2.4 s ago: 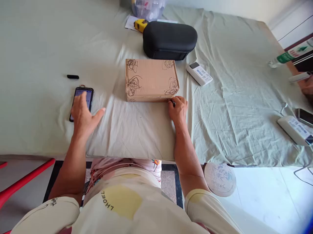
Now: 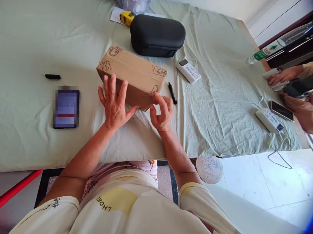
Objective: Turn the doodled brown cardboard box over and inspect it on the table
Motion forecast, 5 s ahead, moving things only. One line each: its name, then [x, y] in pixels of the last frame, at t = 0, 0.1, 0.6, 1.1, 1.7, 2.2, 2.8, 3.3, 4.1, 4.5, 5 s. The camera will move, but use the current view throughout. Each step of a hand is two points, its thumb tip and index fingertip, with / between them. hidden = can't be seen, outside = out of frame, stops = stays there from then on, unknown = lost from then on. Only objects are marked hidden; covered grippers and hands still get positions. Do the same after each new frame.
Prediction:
doodled brown cardboard box: [133, 77] [133, 73] [140, 73] [135, 71] [143, 75] [141, 74] [138, 73] [144, 68] [144, 69] [144, 71] [141, 74]
left hand: [143, 107]/[129, 82] [146, 112]/[132, 85] [142, 107]/[138, 93] [138, 106]/[131, 91] [128, 101]/[122, 98] [127, 99]/[122, 92] [128, 102]/[123, 86] [126, 98]/[123, 95] [123, 101]/[122, 101] [127, 103]/[119, 94] [119, 98]/[106, 78]
right hand: [151, 105]/[150, 91] [143, 111]/[141, 96] [158, 100]/[158, 84] [152, 102]/[158, 85] [157, 99]/[159, 87] [153, 100]/[156, 89] [151, 102]/[152, 102] [163, 97]/[166, 88] [145, 106]/[147, 106] [137, 111]/[138, 111] [134, 113]/[131, 109]

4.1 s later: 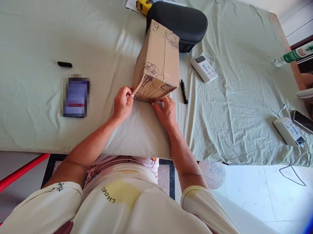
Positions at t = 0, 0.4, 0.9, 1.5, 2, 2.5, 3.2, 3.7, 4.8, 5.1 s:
doodled brown cardboard box: [157, 63] [157, 66] [154, 68] [168, 74] [163, 69] [164, 62] [169, 60] [162, 53] [148, 71] [148, 69]
left hand: [132, 95]/[131, 95] [135, 98]/[128, 88] [129, 92]/[118, 69] [144, 98]/[146, 90] [133, 94]/[133, 82] [129, 92]/[124, 78] [135, 93]/[127, 83] [133, 92]/[126, 88] [138, 97]/[130, 76] [147, 105]/[143, 85]
right hand: [154, 102]/[155, 103] [146, 107]/[146, 107] [142, 109]/[139, 105] [145, 108]/[145, 92] [177, 92]/[193, 79] [177, 94]/[190, 80] [182, 92]/[200, 75] [157, 99]/[158, 96] [146, 109]/[147, 109] [143, 111]/[143, 108]

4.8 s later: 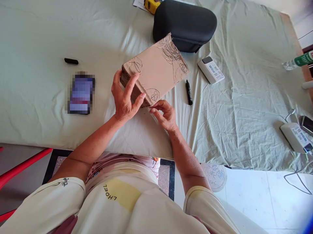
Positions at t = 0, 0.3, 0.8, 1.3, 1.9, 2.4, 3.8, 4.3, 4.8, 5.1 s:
doodled brown cardboard box: [155, 70] [155, 68] [157, 69] [161, 75] [160, 70] [162, 70] [167, 74] [154, 71] [159, 69] [158, 68]
left hand: [144, 97]/[136, 75] [152, 104]/[148, 85] [146, 100]/[149, 90] [141, 95]/[145, 89] [137, 93]/[133, 78] [137, 91]/[133, 88] [152, 97]/[157, 81] [155, 105]/[146, 75] [154, 105]/[154, 84] [153, 104]/[151, 84]
right hand: [151, 109]/[151, 109] [147, 111]/[147, 107] [148, 113]/[147, 94] [175, 95]/[191, 79] [169, 99]/[177, 89] [173, 95]/[175, 97] [173, 95]/[183, 80] [162, 106]/[168, 88] [168, 104]/[170, 87] [185, 97]/[190, 84]

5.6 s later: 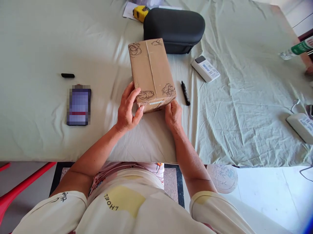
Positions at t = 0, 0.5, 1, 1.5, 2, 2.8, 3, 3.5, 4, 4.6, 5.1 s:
doodled brown cardboard box: [152, 75] [153, 79] [152, 80] [151, 81] [151, 80] [151, 78] [146, 75] [152, 74] [149, 73] [148, 74] [144, 75]
left hand: [142, 109]/[138, 89] [142, 108]/[138, 95] [141, 112]/[139, 102] [141, 112]/[140, 105] [140, 112]/[137, 103] [138, 109]/[136, 102] [139, 108]/[135, 103] [145, 109]/[140, 101] [130, 100]/[124, 85] [139, 104]/[132, 87] [141, 106]/[140, 90]
right hand: [167, 99]/[163, 105] [164, 104]/[162, 106] [163, 106]/[159, 105] [163, 107]/[159, 105] [162, 107]/[159, 104] [161, 107]/[158, 102] [161, 103]/[158, 99] [170, 101]/[167, 101] [173, 102]/[171, 100] [161, 103]/[164, 94] [154, 109]/[152, 103]

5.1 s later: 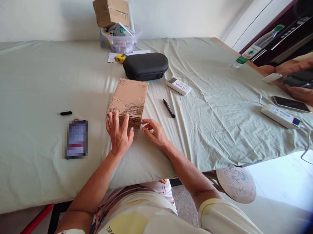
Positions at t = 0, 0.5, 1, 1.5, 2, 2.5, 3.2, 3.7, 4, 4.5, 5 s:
doodled brown cardboard box: [128, 102] [132, 104] [136, 104] [138, 106] [135, 105] [136, 105] [137, 108] [139, 109] [140, 108] [139, 107] [137, 107]
left hand: [131, 127]/[128, 114] [131, 127]/[129, 123] [131, 127]/[130, 124] [127, 126]/[129, 124] [121, 123]/[123, 119] [122, 124]/[112, 112] [116, 128]/[111, 115] [125, 124]/[113, 112] [132, 126]/[131, 114] [133, 126]/[137, 115] [128, 124]/[125, 113]
right hand: [143, 127]/[140, 122] [136, 137]/[131, 131] [136, 136]/[133, 121] [158, 116]/[165, 101] [155, 120]/[155, 110] [154, 122]/[155, 121] [166, 117]/[166, 113] [165, 116]/[165, 109] [154, 118]/[155, 107] [146, 120]/[140, 111] [159, 117]/[161, 104]

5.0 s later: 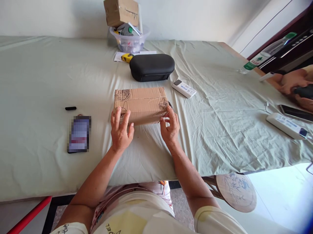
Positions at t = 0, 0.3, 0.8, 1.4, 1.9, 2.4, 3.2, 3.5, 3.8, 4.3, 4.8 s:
doodled brown cardboard box: [141, 106] [135, 105] [137, 100] [138, 96] [145, 94] [150, 96] [146, 95] [143, 96] [140, 97] [142, 95] [135, 97]
left hand: [131, 123]/[129, 111] [125, 125]/[120, 114] [133, 124]/[132, 112] [156, 121]/[156, 113] [163, 115]/[161, 114] [162, 119]/[159, 117] [154, 113]/[160, 98] [139, 113]/[142, 99] [131, 119]/[123, 107] [122, 117]/[117, 106] [121, 118]/[126, 113]
right hand: [163, 118]/[165, 105] [156, 121]/[163, 106] [159, 119]/[167, 106] [158, 120]/[162, 111] [157, 120]/[161, 108] [160, 116]/[169, 102] [155, 117]/[157, 106] [153, 119]/[152, 111] [152, 121]/[153, 110] [146, 126]/[146, 121] [159, 117]/[167, 104]

